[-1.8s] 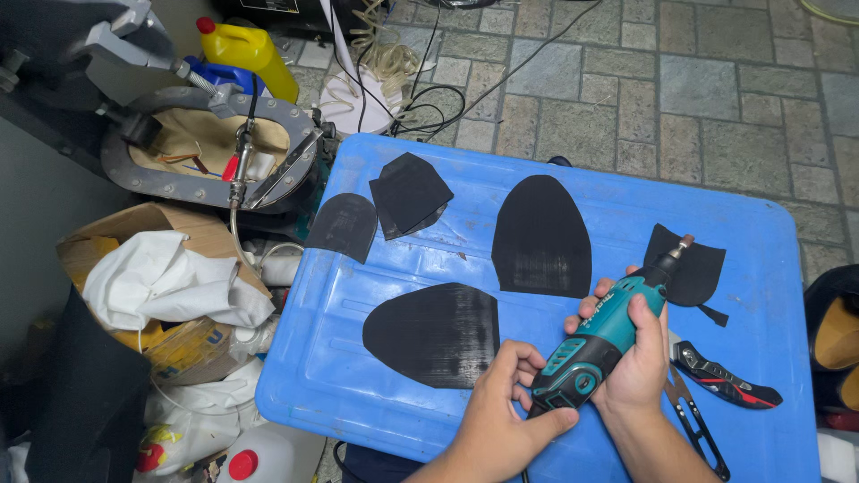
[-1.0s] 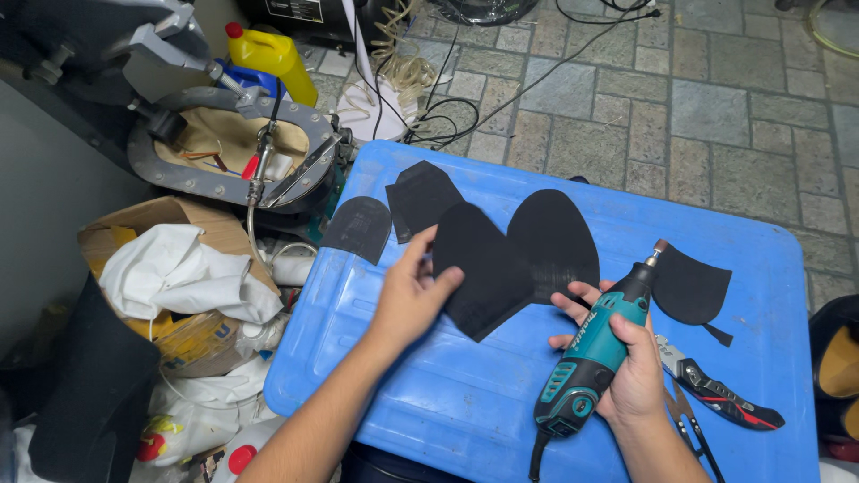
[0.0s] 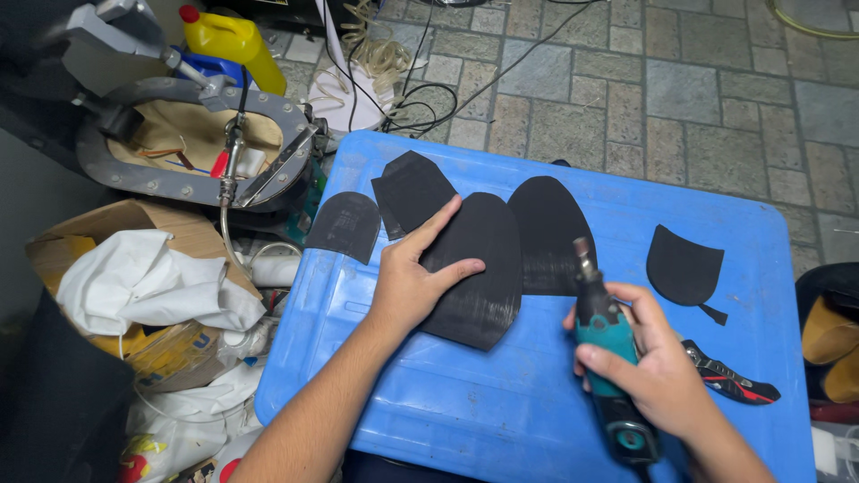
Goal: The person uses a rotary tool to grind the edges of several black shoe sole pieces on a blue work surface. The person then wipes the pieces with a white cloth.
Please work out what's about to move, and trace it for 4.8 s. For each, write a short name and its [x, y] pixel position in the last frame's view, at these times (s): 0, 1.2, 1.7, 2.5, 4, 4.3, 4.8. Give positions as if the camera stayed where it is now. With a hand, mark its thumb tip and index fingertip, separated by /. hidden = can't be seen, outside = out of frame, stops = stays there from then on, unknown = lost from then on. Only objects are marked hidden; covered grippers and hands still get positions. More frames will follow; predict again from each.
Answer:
teal and black rotary tool: [609, 365] [591, 389] [604, 388] [568, 374] [564, 400] [557, 409] [557, 411]
black rubber half-sole piece: [472, 272] [480, 275] [465, 289] [440, 318] stops
left hand: [479, 268]/[458, 201] [483, 262]/[479, 243] [483, 303]/[522, 277] [490, 323]/[484, 318] stops
right hand: [581, 350]/[585, 293] [573, 418]/[554, 349] [582, 416]/[562, 346] [554, 403]/[519, 338] [555, 425]/[522, 361] [547, 432]/[520, 370] [547, 432]/[518, 371]

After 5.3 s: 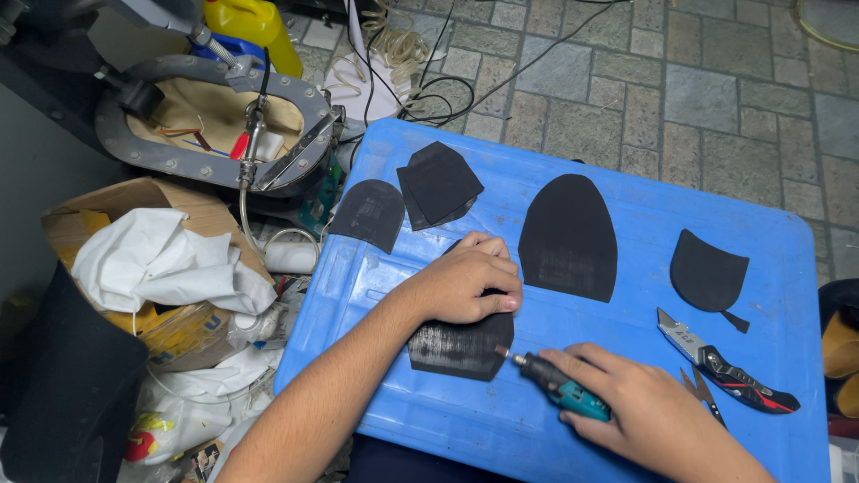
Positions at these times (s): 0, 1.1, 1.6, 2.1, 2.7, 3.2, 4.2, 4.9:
teal and black rotary tool: [582, 398] [574, 399] [571, 407] [574, 406] [571, 413] [573, 415] [567, 404] [560, 413]
left hand: [518, 310]/[512, 309] [520, 308]/[511, 286] [517, 302]/[509, 284] [519, 303]/[508, 285] [520, 303]/[508, 285] [519, 304]/[508, 286] stops
right hand: [571, 421]/[543, 356] [566, 425]/[537, 359] [561, 428]/[530, 365] [565, 430]/[532, 363] [565, 436]/[534, 377] [567, 433]/[533, 379] [555, 427]/[529, 360] [551, 433]/[526, 371]

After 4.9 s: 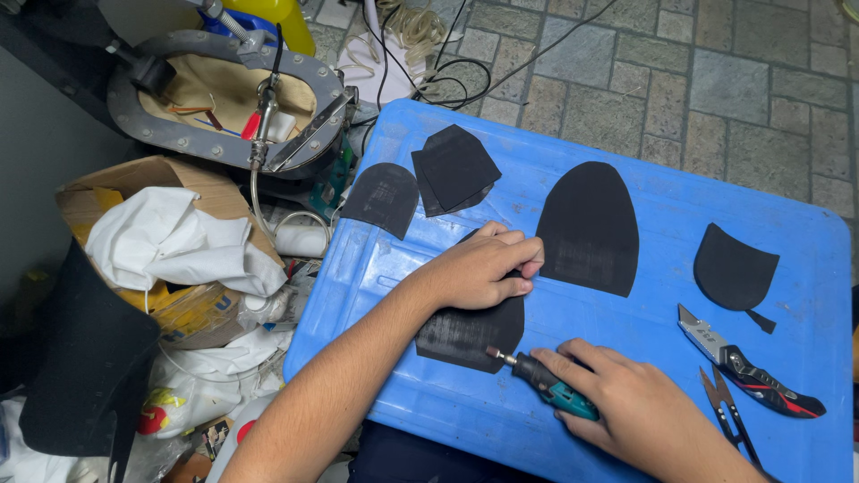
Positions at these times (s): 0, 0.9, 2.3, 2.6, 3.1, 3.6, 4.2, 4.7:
teal and black rotary tool: [573, 400] [571, 390] [575, 409] [580, 409] [648, 380] [648, 373] [661, 380] [650, 388]
black rubber half-sole piece: [472, 306] [472, 307] [474, 305] [475, 305] [476, 299] [470, 317] [506, 340] [493, 352]
left hand: [534, 291]/[522, 278] [532, 291]/[521, 280] [535, 289]/[523, 278] [531, 288]/[526, 272] [480, 301]/[473, 255] [499, 346]/[521, 286] [535, 343]/[536, 269] [517, 325]/[527, 292]
right hand: [564, 419]/[539, 357] [559, 411]/[546, 345] [570, 427]/[541, 368] [576, 431]/[541, 369] [616, 403]/[620, 333] [648, 353]/[609, 300] [630, 388]/[627, 320] [615, 410]/[602, 335]

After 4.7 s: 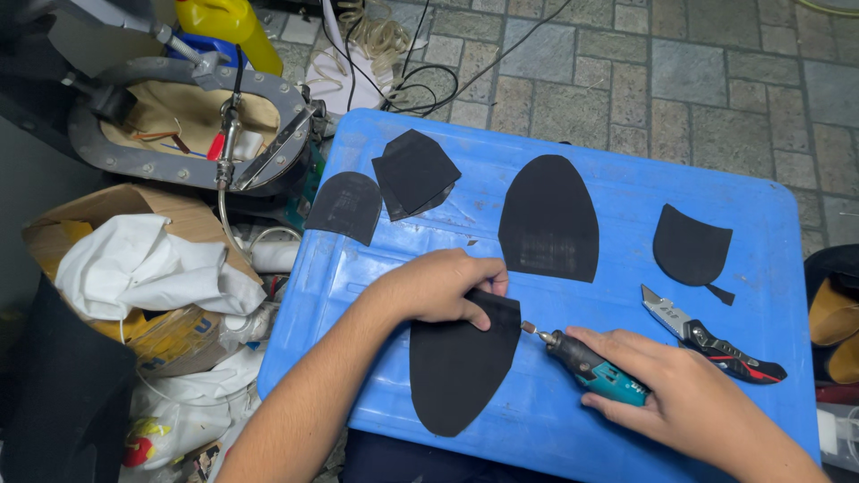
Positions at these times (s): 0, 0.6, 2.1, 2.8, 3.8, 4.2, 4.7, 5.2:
teal and black rotary tool: [613, 381] [599, 374] [587, 381] [582, 382] [593, 367] [586, 377] [591, 377] [585, 394]
black rubber half-sole piece: [462, 357] [470, 349] [458, 335] stops
left hand: [484, 329]/[492, 294] [507, 294]/[514, 288] [500, 289]/[500, 282] [514, 287]/[508, 287] stops
right hand: [582, 406]/[566, 332] [579, 395]/[560, 324] [568, 401]/[550, 335] [563, 403]/[544, 336] [573, 386]/[562, 323] [571, 399]/[551, 331] [572, 399]/[556, 333] [565, 413]/[543, 353]

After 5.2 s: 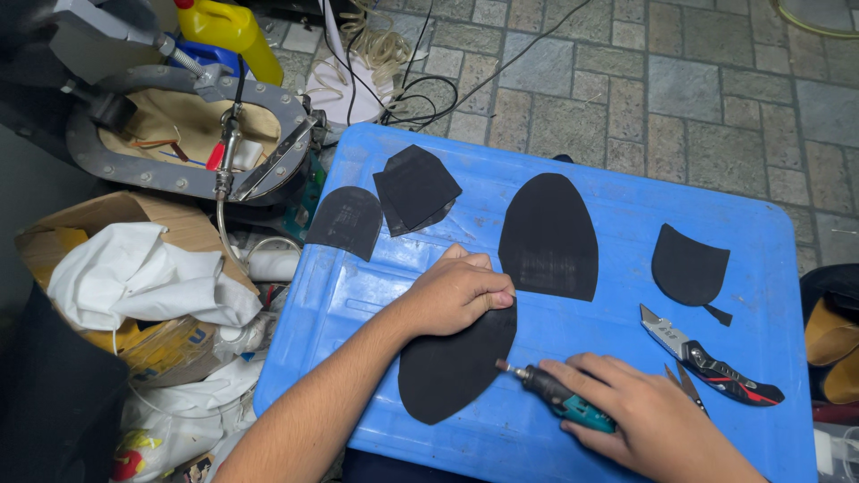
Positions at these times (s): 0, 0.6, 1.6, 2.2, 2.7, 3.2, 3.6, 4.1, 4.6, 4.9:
teal and black rotary tool: [584, 411] [592, 388] [584, 379] [588, 380] [587, 390] [590, 386] [585, 400] [587, 389] [581, 385] [575, 393]
right hand: [565, 430]/[543, 368] [570, 405]/[555, 340] [564, 396]/[553, 325] [564, 397]/[552, 325] [564, 408]/[548, 338] [571, 404]/[560, 340] [571, 420]/[551, 356] [565, 403]/[554, 341] [569, 400]/[552, 332] [565, 410]/[543, 342]

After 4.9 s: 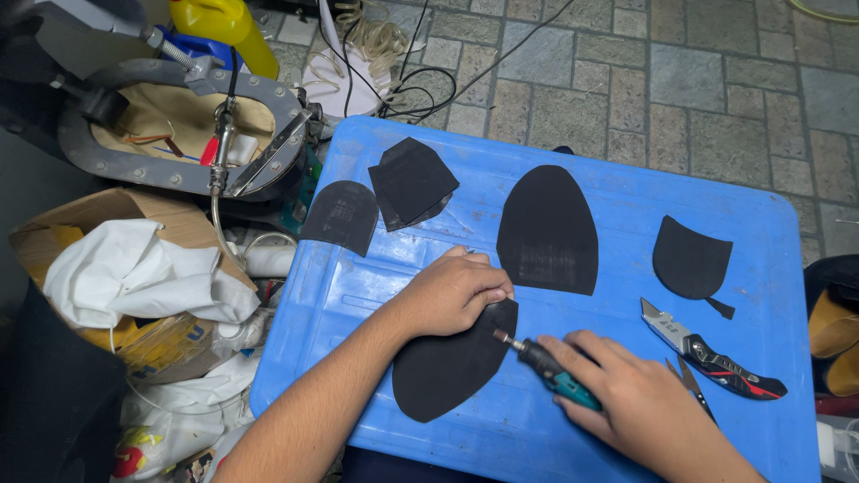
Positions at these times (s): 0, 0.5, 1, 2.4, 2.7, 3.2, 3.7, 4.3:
teal and black rotary tool: [573, 389] [574, 397] [574, 372] [568, 388] [567, 391] [562, 397] [566, 383] [570, 368]
right hand: [564, 406]/[541, 338] [557, 409]/[537, 341] [554, 386]/[545, 317] [555, 402]/[536, 333] [556, 405]/[537, 336] [545, 405]/[534, 345] [553, 399]/[538, 328] [548, 382]/[543, 312]

